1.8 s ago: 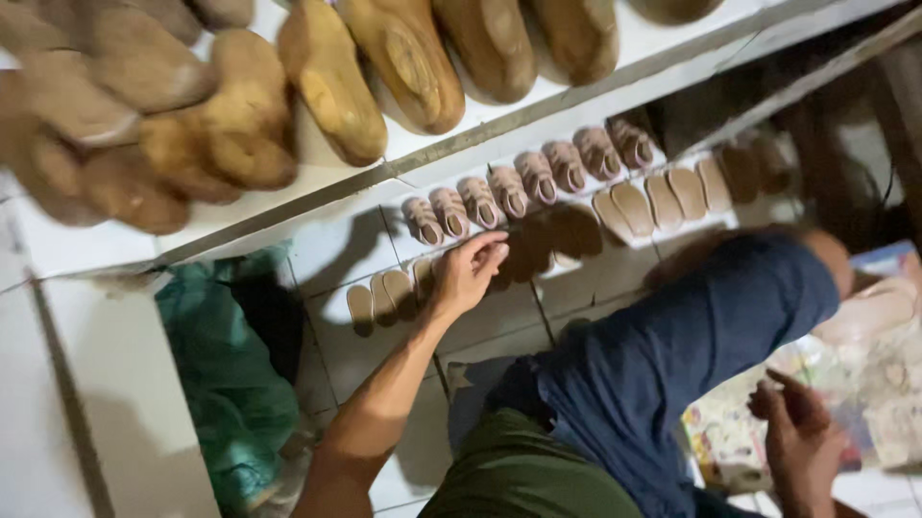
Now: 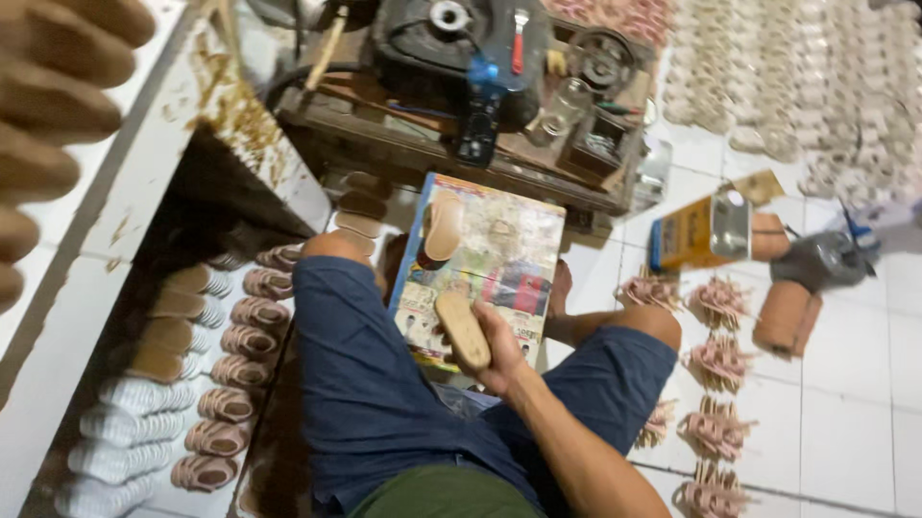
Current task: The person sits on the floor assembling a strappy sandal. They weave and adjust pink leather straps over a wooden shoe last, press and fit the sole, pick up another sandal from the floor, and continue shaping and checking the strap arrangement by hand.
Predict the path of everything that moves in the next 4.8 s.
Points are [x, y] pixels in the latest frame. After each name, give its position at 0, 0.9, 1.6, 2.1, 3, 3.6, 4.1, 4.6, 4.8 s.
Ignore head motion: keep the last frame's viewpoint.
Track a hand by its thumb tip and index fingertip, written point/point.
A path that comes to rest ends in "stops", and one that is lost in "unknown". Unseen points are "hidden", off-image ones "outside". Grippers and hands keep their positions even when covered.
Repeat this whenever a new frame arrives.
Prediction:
wooden shoe last: [464, 331] [513, 294] [509, 289] [504, 285] [534, 298] [549, 399] [547, 338] [559, 309] [565, 310]
pink-edged insole: [444, 226] [444, 226] [449, 229] [450, 269] [526, 290] [542, 390] [540, 330] [550, 300] [555, 301]
right hand: [471, 298]/[438, 307] [514, 278]/[512, 262] [509, 276]/[511, 263] [504, 298]/[509, 270] [539, 346]/[568, 312] [591, 355]/[538, 335] [577, 348]/[564, 320] [547, 355]/[594, 330] [555, 354]/[598, 329]

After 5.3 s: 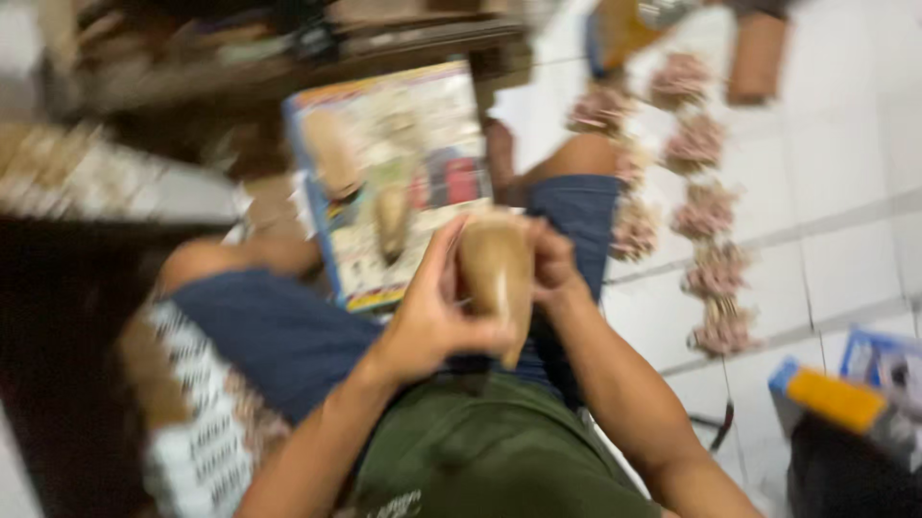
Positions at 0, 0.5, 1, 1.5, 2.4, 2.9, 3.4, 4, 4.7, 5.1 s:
wooden shoe last: [496, 281] [519, 293] [438, 259] [493, 286] [412, 240] [440, 207] [402, 155] [411, 167] [407, 187] [364, 183]
pink-edged insole: [496, 269] [527, 288] [446, 257] [501, 281] [419, 236] [444, 203] [430, 187] [404, 157] [400, 177] [360, 174]
pink strappy sandal upper: [634, 227] [634, 227] [634, 227] [658, 227] [401, 117] [410, 121] [476, 71] [471, 168] [470, 194] [463, 206]
pink strappy sandal upper: [634, 227] [634, 227] [634, 227] [661, 224] [385, 121] stops
left hand: [504, 327]/[470, 204] [517, 341]/[484, 241] [463, 279]/[414, 212] [505, 296]/[462, 235] [417, 272]/[386, 213] [462, 250]/[435, 168] [428, 182]/[388, 116] [442, 234]/[359, 115] [434, 254]/[360, 138] [379, 212]/[331, 147]
right hand: [536, 221]/[477, 213] [574, 238]/[534, 229] [596, 218]/[679, 213] [661, 219]/[667, 221] [455, 114]/[451, 128] [408, 129]/[412, 111] [474, 122]/[480, 111] [449, 218]/[465, 172] [438, 236]/[457, 187] [481, 200]/[486, 192]

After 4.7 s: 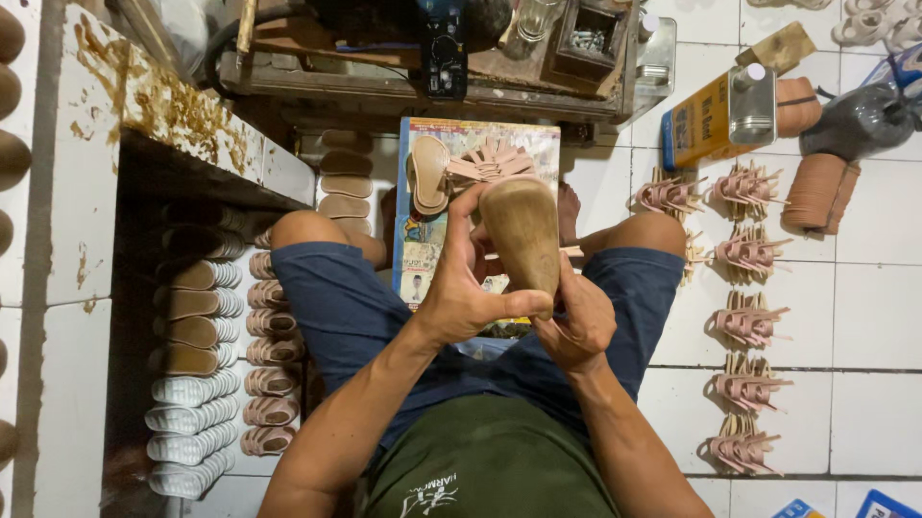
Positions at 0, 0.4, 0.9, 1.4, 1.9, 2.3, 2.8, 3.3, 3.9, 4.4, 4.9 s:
wooden shoe last: [521, 237] [479, 222] [475, 275] [474, 267] [490, 263] [493, 269] [500, 342] [499, 371] [502, 430] [498, 439] [503, 443]
pink-edged insole: [519, 227] [478, 214] [484, 230] [490, 246] [495, 261] hidden hidden hidden hidden hidden hidden
pink strappy sandal upper: [565, 256] [546, 263] [470, 258] [466, 266] [473, 238] [489, 234] [510, 314] [509, 346] [512, 417] [503, 411] [509, 417]
left hand: [541, 305]/[498, 187] [490, 251]/[455, 183] [471, 275]/[479, 256] [483, 288]/[465, 245] [500, 294]/[493, 252] [512, 296]/[509, 249] [508, 381]/[511, 306] [500, 419]/[509, 343] [505, 505]/[500, 380] [501, 510]/[504, 411] [482, 445]/[494, 383]
right hand: [527, 285]/[563, 249] [569, 264]/[576, 258] [498, 311]/[507, 299] [497, 311]/[506, 295] [495, 305]/[511, 292] [497, 313]/[536, 270] [528, 326]/[534, 313] [519, 366]/[523, 357] [521, 435]/[542, 361] [513, 437]/[501, 398] [514, 437]/[508, 401]

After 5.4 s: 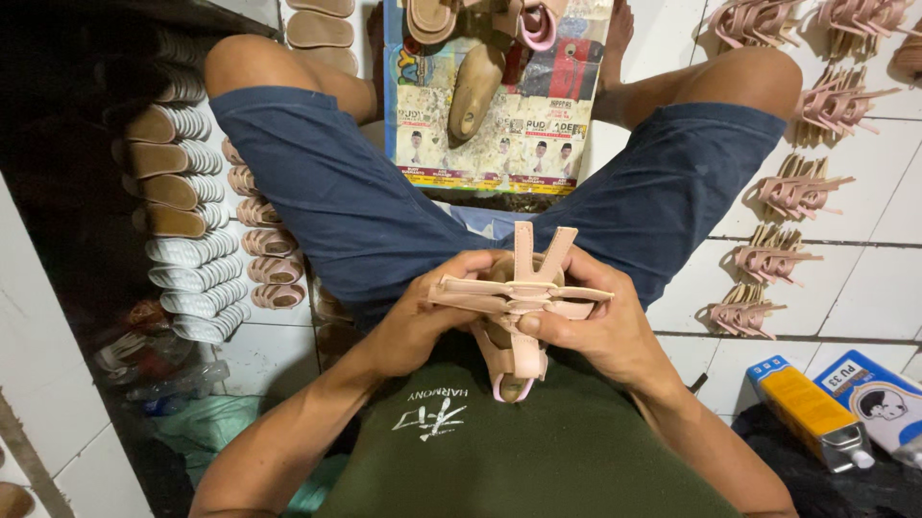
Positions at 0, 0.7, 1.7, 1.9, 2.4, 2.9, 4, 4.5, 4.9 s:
wooden shoe last: [516, 325] [513, 330] [511, 333] [509, 333] [509, 331] [507, 333] [476, 337] [454, 341] [431, 357]
pink-edged insole: hidden [513, 320] hidden hidden hidden [507, 322] [482, 324] [462, 324] [443, 334]
pink strappy sandal upper: [527, 296] [516, 304] [515, 306] [513, 311] [513, 302] [510, 306] [456, 319] [434, 326] [417, 360]
left hand: [482, 313]/[503, 263] [495, 338]/[504, 280] [502, 341]/[498, 288] [499, 345]/[498, 285] [503, 332]/[498, 280] [498, 334]/[492, 285] [452, 344]/[439, 263] [430, 350]/[435, 278] [404, 370]/[411, 296]
right hand: [526, 321]/[522, 274] [518, 330]/[514, 283] [518, 334]/[512, 291] [519, 336]/[513, 290] [519, 338]/[508, 282] [515, 346]/[510, 282] [526, 322]/[519, 326] [497, 323]/[488, 327] [481, 346]/[427, 247]

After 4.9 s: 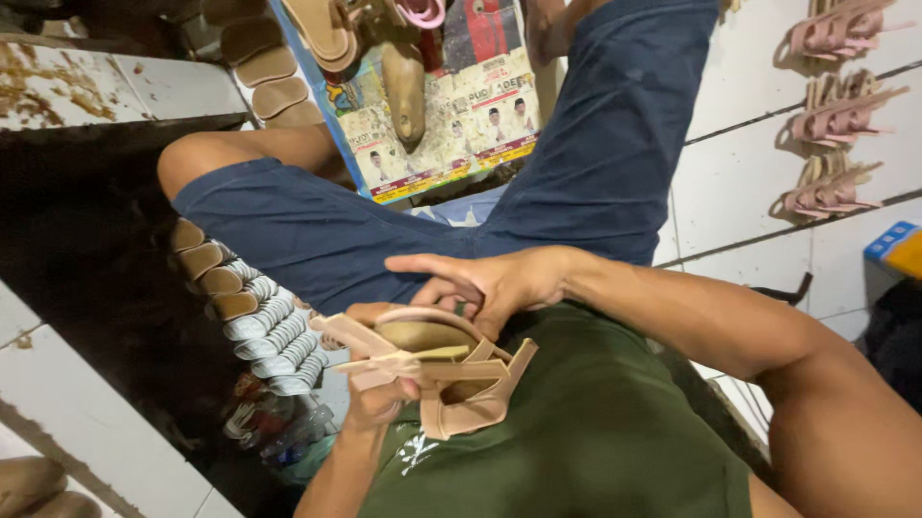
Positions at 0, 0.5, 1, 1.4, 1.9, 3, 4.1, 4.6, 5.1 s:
wooden shoe last: [439, 363] [488, 318] [526, 301] [555, 288] [531, 293] [469, 279] [563, 339] [521, 314] [476, 323]
pink-edged insole: [444, 337] [475, 313] [512, 285] [539, 269] [517, 275] [467, 269] [553, 315] [517, 300] [472, 312]
pink strappy sandal upper: [425, 370] [482, 291] [531, 304] [555, 297] [531, 288] [464, 246] [586, 361] [536, 333] [479, 296]
left hand: [412, 384]/[405, 310] [480, 332]/[463, 275] [499, 299]/[484, 276] [481, 278]/[494, 280] [480, 279]/[486, 283] [433, 271]/[450, 251] [502, 328]/[523, 297] [463, 360]/[475, 248] [460, 307]/[453, 265]
right hand: [477, 338]/[403, 260] [494, 323]/[471, 258] [543, 291]/[512, 238] [593, 271]/[554, 216] [550, 272]/[522, 227] [472, 260]/[453, 222] [595, 319]/[561, 293] [544, 345]/[525, 289] [487, 322]/[463, 240]

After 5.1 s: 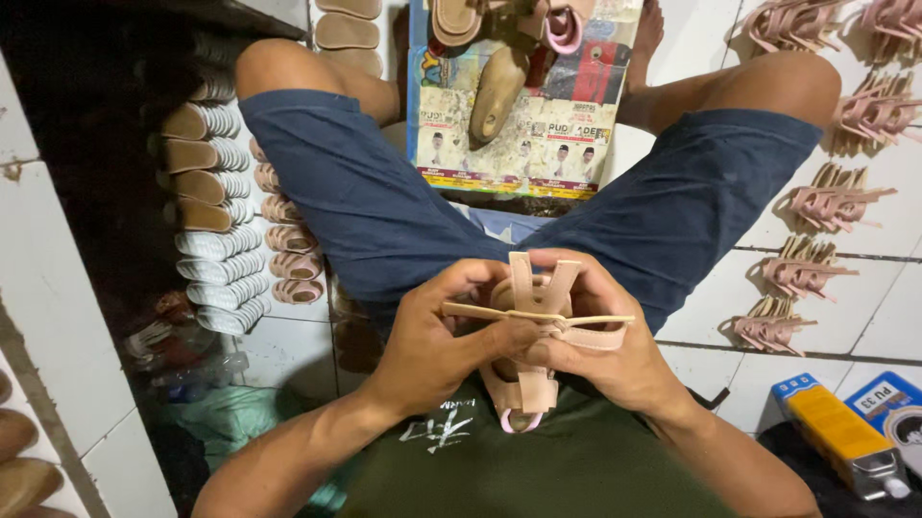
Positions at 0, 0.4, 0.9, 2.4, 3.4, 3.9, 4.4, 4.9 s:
wooden shoe last: [524, 345] [534, 314] [530, 335] [530, 356] [530, 364] [528, 362] [532, 363] [534, 370]
pink strappy sandal upper: [536, 322] [547, 301] [543, 314] [552, 348] [558, 359] [551, 353] [547, 361] [544, 373]
left hand: [524, 327]/[522, 285] [544, 312]/[536, 255] [532, 312]/[526, 281] [545, 356]/[537, 311] [544, 366]/[539, 315] [540, 360]/[541, 307] [540, 369]/[550, 314] [531, 384]/[544, 324]
right hand: [534, 348]/[532, 263] [553, 329]/[547, 258] [540, 369]/[539, 287] [536, 283]/[550, 292] [584, 311]/[566, 306] [593, 288]/[599, 291] [554, 303]/[559, 311] [583, 327]/[570, 319]

